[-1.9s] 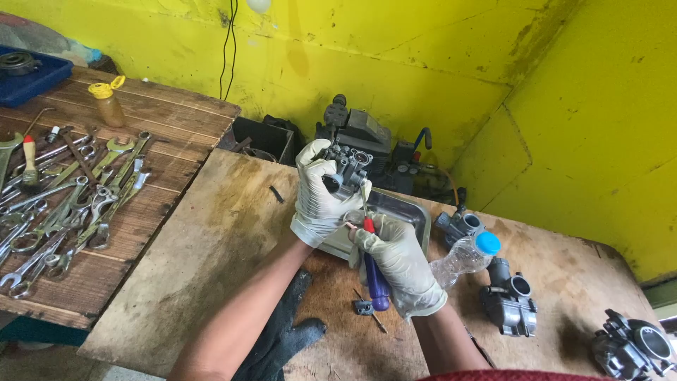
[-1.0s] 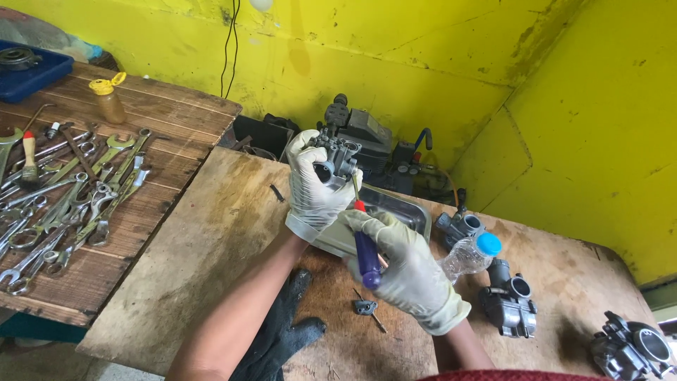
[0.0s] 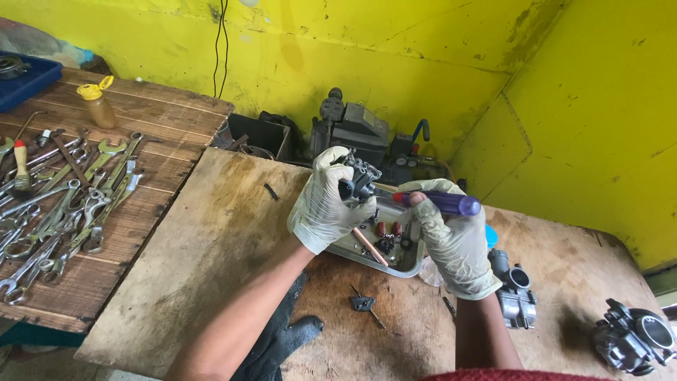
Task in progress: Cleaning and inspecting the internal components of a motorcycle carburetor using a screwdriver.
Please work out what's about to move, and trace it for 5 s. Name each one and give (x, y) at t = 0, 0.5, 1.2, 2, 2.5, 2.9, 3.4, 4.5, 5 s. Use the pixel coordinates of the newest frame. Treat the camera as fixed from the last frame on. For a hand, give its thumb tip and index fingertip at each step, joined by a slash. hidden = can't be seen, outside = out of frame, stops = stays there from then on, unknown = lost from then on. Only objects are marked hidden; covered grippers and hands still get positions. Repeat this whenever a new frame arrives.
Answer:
dark grey carburetor body: (358, 178) (363, 186) (355, 175) (350, 167) (349, 166) (341, 161) (369, 184) stops
purple-handled screwdriver with red collar: (421, 200) (424, 198) (451, 197) (434, 205) (427, 207) (416, 226) (439, 208) (460, 184) (466, 185)
left hand: (376, 197)/(350, 178) (383, 207)/(359, 182) (381, 192)/(343, 168) (376, 186)/(331, 160) (376, 184)/(334, 159) (362, 185)/(332, 153) (384, 204)/(360, 174) (400, 210)/(367, 184) (397, 210)/(362, 179)
right hand: (405, 189)/(410, 185) (421, 179)/(423, 184) (444, 181)/(444, 180) (437, 196)/(437, 187) (419, 200)/(420, 190) (409, 230)/(405, 208) (424, 203)/(434, 200) (479, 156)/(461, 170) (478, 158)/(471, 173)

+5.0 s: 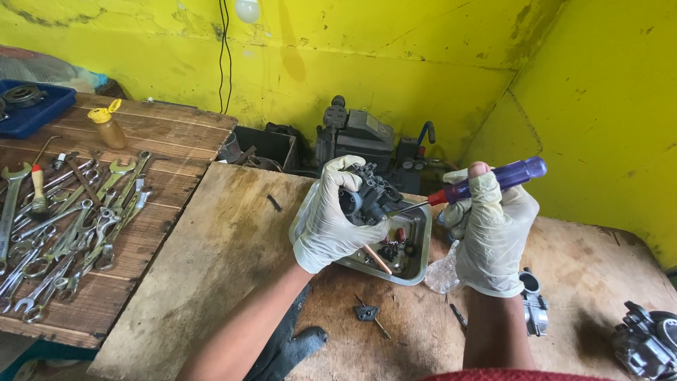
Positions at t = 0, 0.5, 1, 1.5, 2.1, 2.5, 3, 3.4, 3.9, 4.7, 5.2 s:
dark grey carburetor body: (367, 196) (367, 196) (367, 198) (379, 208) (374, 201) (373, 200) (372, 202) (375, 210) (382, 208) (384, 212) (376, 196)
purple-handled screwdriver with red collar: (461, 190) (463, 192) (459, 188) (467, 192) (460, 193) (457, 191) (476, 194) (480, 202) (476, 204) (443, 222) (390, 228)
left hand: (392, 218)/(355, 189) (395, 219)/(353, 192) (394, 222)/(354, 190) (389, 236)/(372, 201) (370, 206)/(364, 184) (366, 202)/(361, 181) (385, 230)/(356, 195) (398, 241)/(360, 202) (402, 235)/(369, 203) (398, 231)/(375, 196) (396, 224)/(375, 191)
right hand: (471, 162)/(466, 178) (473, 162)/(468, 178) (453, 171)/(454, 175) (452, 172)/(586, 129) (464, 171)/(533, 163) (467, 169)/(529, 163) (494, 181)/(566, 139) (493, 198)/(592, 144) (482, 201)/(583, 148) (434, 215)/(462, 190) (387, 243)/(375, 229)

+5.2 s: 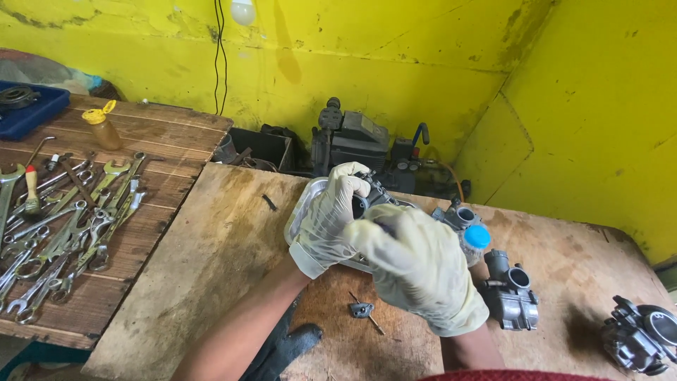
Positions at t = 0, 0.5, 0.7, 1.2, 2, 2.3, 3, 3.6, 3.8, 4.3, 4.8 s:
dark grey carburetor body: (370, 194) (374, 204) (366, 194) (353, 181) (352, 181) (359, 185) (364, 186) (358, 187) (354, 187) (354, 187) (347, 177)
purple-handled screwdriver with red collar: (384, 223) (446, 213) (467, 201) (396, 208) (408, 184) (402, 190) (411, 196) (397, 195) (394, 193) (420, 185) (458, 193)
left hand: (390, 221)/(369, 189) (390, 225)/(367, 192) (388, 217)/(352, 186) (326, 149)/(351, 167) (330, 156)/(356, 163) (331, 154)/(357, 164) (336, 165)/(354, 167) (332, 172)/(345, 171) (340, 165)/(350, 171) (341, 161)/(354, 168) (372, 194)/(339, 163)
right hand: (382, 238)/(369, 225) (416, 214)/(429, 181) (448, 200)/(486, 147) (373, 210)/(377, 172) (396, 186)/(406, 150) (377, 191)/(388, 167) (377, 196)/(386, 181) (370, 193)/(379, 181) (366, 201)/(372, 183) (402, 179)/(414, 150) (474, 183)/(508, 192)

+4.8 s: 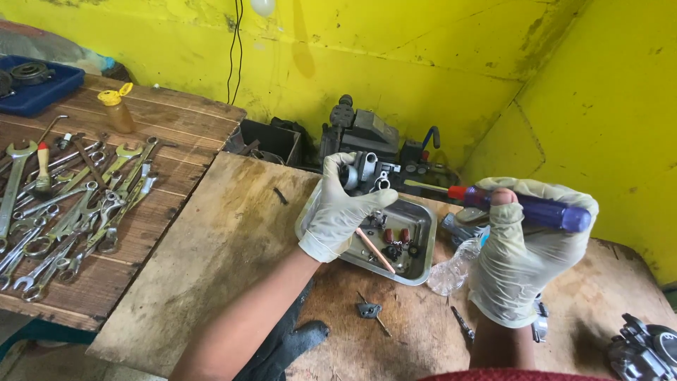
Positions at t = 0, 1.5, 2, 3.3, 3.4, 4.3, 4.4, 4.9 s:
purple-handled screwdriver with red collar: (486, 199) (452, 210) (446, 212) (447, 221) (445, 221) (485, 222) (474, 217) (430, 213)
left hand: (392, 195)/(358, 161) (399, 203)/(362, 164) (400, 208)/(363, 169) (392, 203)/(352, 170) (395, 205)/(357, 170) (401, 209)/(360, 174) (404, 206)/(358, 171) (406, 204)/(369, 167)
right hand: (505, 190)/(538, 201) (456, 207)/(480, 206) (450, 219)/(468, 210) (448, 227)/(460, 220) (441, 224)/(456, 216) (448, 208)/(457, 209) (440, 204)/(446, 203) (390, 208)/(387, 189)

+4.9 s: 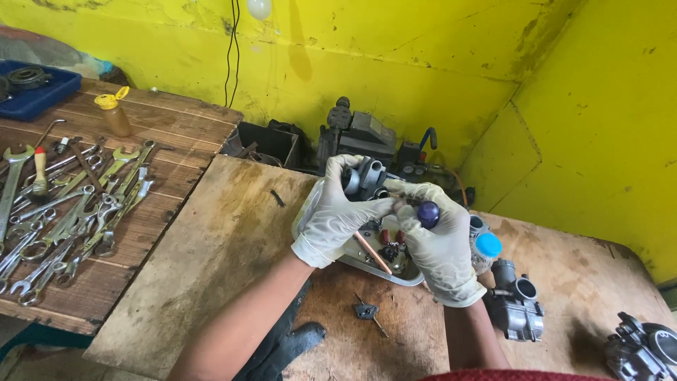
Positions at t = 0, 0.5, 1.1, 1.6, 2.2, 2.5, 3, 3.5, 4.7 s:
dark grey carburetor body: (365, 180) (366, 191) (378, 182) (379, 178) (398, 165) (415, 175) (425, 182) (422, 181) (413, 187)
purple-handled screwdriver with red collar: (423, 213) (418, 216) (431, 211) (429, 209) (419, 211) (432, 215) (439, 226) (442, 226) (435, 231)
left hand: (400, 204)/(363, 168) (381, 184)/(382, 168) (363, 176)/(367, 162) (352, 165)/(364, 142) (382, 215)/(375, 156) (378, 292)/(371, 153) (382, 292)/(380, 170) (399, 285)/(373, 162) (422, 242)/(379, 172)
right hand: (384, 208)/(381, 189) (390, 205)/(389, 180) (392, 200)/(402, 180) (397, 191)/(407, 163) (372, 209)/(438, 136) (383, 201)/(461, 144) (463, 157)/(437, 153) (395, 197)/(468, 164) (456, 155)/(423, 159)

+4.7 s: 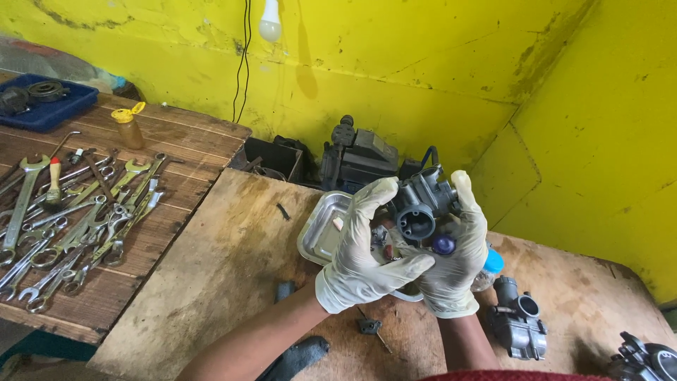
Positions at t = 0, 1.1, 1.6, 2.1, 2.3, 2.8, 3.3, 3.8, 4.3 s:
dark grey carburetor body: (421, 203) (425, 209) (405, 189) (373, 204) (378, 210) (397, 235) (400, 240) (398, 237) (399, 245)
purple-handled screwdriver with red collar: (442, 246) (445, 249) (437, 236) (475, 232) (508, 241) (541, 256) (531, 256) (525, 251) (530, 262)
left hand: (429, 256)/(389, 188) (431, 263)/(392, 200) (406, 225)/(380, 173) (354, 179)/(370, 185) (365, 186)/(387, 190) (382, 207)/(402, 212) (388, 215)/(403, 223) (379, 217)/(392, 215) (388, 252)/(393, 225)
right hand: (462, 173)/(430, 177) (474, 172)/(421, 182) (397, 223)/(448, 172) (465, 214)/(455, 180) (600, 225)/(543, 224) (673, 274)/(591, 261) (656, 274)/(572, 259) (640, 276)/(564, 257) (654, 280)/(569, 268)

